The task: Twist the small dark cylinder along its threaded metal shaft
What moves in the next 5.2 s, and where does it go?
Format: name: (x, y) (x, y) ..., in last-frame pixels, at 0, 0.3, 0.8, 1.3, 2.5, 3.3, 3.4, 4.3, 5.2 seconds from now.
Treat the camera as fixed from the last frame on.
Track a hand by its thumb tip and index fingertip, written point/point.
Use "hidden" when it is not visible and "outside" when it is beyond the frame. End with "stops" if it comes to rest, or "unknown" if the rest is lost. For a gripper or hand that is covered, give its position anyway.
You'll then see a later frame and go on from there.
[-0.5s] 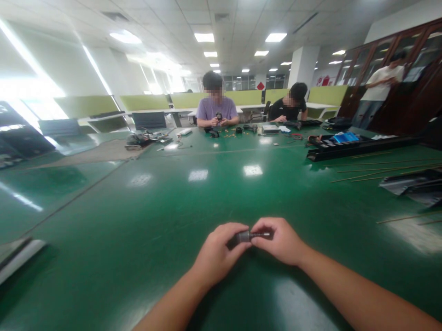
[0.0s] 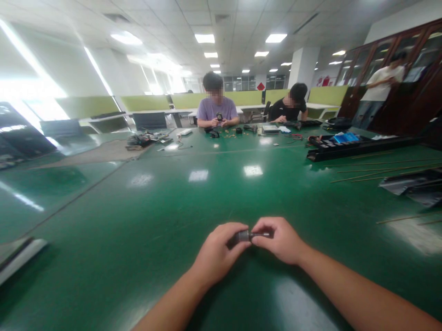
small dark cylinder with threaded metal shaft: (247, 235) (246, 235) (246, 234) (245, 233) (243, 230) (242, 229) (242, 229) (240, 227) (239, 227)
left hand: (245, 243)/(247, 230) (246, 243)/(246, 229) (245, 241)/(245, 228) (244, 240)/(245, 227) (242, 237)/(243, 224) (240, 236)/(241, 223) unknown
right hand: (253, 239)/(252, 238) (253, 239)/(252, 238) (254, 240)/(253, 237) (254, 237)/(255, 237) (254, 233)/(255, 234) (255, 232)/(255, 233) (255, 231)/(255, 232) (256, 231)/(257, 230) (258, 230)/(258, 228)

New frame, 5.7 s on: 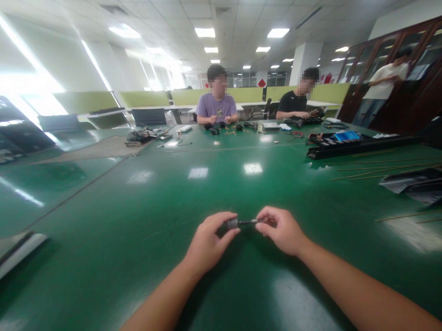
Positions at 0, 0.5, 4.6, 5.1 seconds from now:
right hand: (258, 226)/(258, 224) (258, 226)/(258, 224) (247, 256)/(239, 246) (247, 258)/(240, 247)

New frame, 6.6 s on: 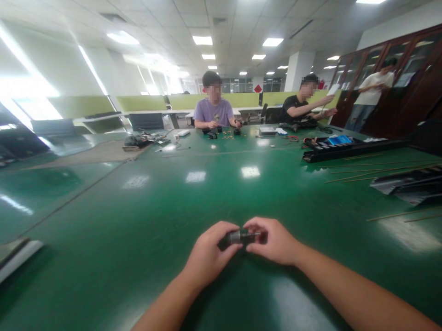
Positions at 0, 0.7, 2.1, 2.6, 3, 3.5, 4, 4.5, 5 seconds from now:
left hand: (237, 245)/(240, 234) (241, 246)/(242, 234) (240, 245)/(240, 232) (240, 245)/(240, 231) (239, 245)/(240, 231) (239, 244)/(239, 230) (238, 242)/(238, 229) (236, 240)/(236, 227) (235, 239)/(235, 226)
right hand: (249, 250)/(244, 232) (248, 246)/(243, 239) (248, 241)/(244, 239) (248, 240)/(244, 238) (249, 241)/(245, 238) (249, 240)/(246, 237) (250, 238)/(247, 236) stops

